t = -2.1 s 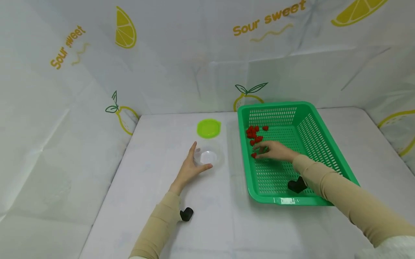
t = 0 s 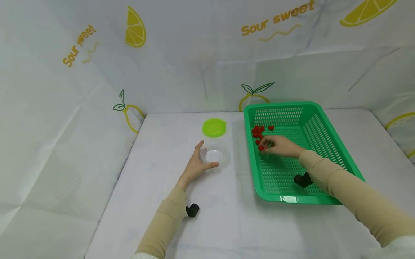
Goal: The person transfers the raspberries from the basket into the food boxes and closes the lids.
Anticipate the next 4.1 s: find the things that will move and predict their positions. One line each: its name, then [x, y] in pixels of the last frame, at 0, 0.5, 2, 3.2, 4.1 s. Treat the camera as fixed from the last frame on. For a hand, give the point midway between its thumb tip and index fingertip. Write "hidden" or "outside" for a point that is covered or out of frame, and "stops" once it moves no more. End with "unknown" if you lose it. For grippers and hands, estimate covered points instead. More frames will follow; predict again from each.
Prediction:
red raspberry: [261, 147] [260, 135] [210, 139] [212, 150] [209, 156]
right hand: [266, 150] [265, 138] [215, 142] [216, 149] [218, 146]

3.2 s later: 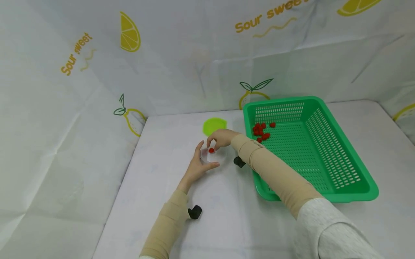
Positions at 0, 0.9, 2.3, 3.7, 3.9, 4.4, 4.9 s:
right hand: [216, 149] [217, 147] [263, 129] [264, 140] [264, 141] [263, 139] [264, 134]

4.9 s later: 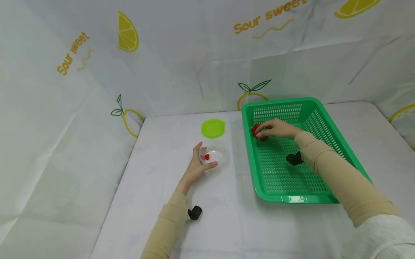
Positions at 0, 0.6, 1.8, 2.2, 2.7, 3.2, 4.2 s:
red raspberry: [258, 135] [242, 126] [207, 135] [208, 143] [211, 150] stops
right hand: [262, 134] [249, 126] [211, 135] [212, 144] [216, 151] stops

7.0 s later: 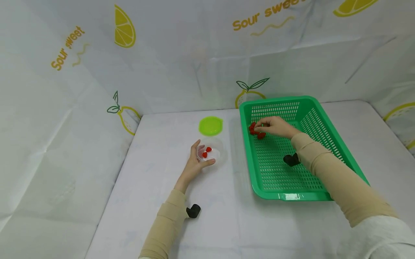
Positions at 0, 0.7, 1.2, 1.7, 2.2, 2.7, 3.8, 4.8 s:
red raspberry: [259, 137] [259, 136] [259, 136] [260, 135] [260, 132] [259, 126] [236, 120] [213, 121]
right hand: [261, 129] [264, 136] [263, 137] [265, 136] [265, 133] [264, 127] [243, 120] [218, 120]

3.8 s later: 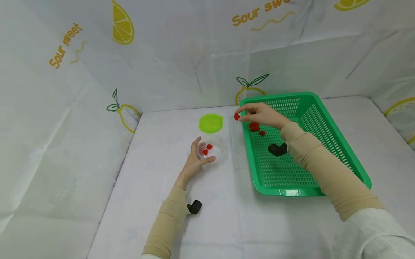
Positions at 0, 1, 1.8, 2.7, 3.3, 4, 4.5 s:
red raspberry: [237, 117] [213, 118] [207, 127] [211, 142] [213, 144] [216, 146] [216, 146]
right hand: [243, 117] [218, 117] [212, 127] [216, 142] [217, 145] stops

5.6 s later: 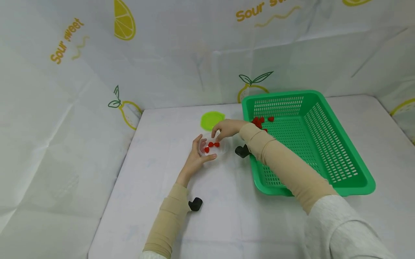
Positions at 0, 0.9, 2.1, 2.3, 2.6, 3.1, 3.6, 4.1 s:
right hand: [219, 140] [244, 114] [270, 128] stops

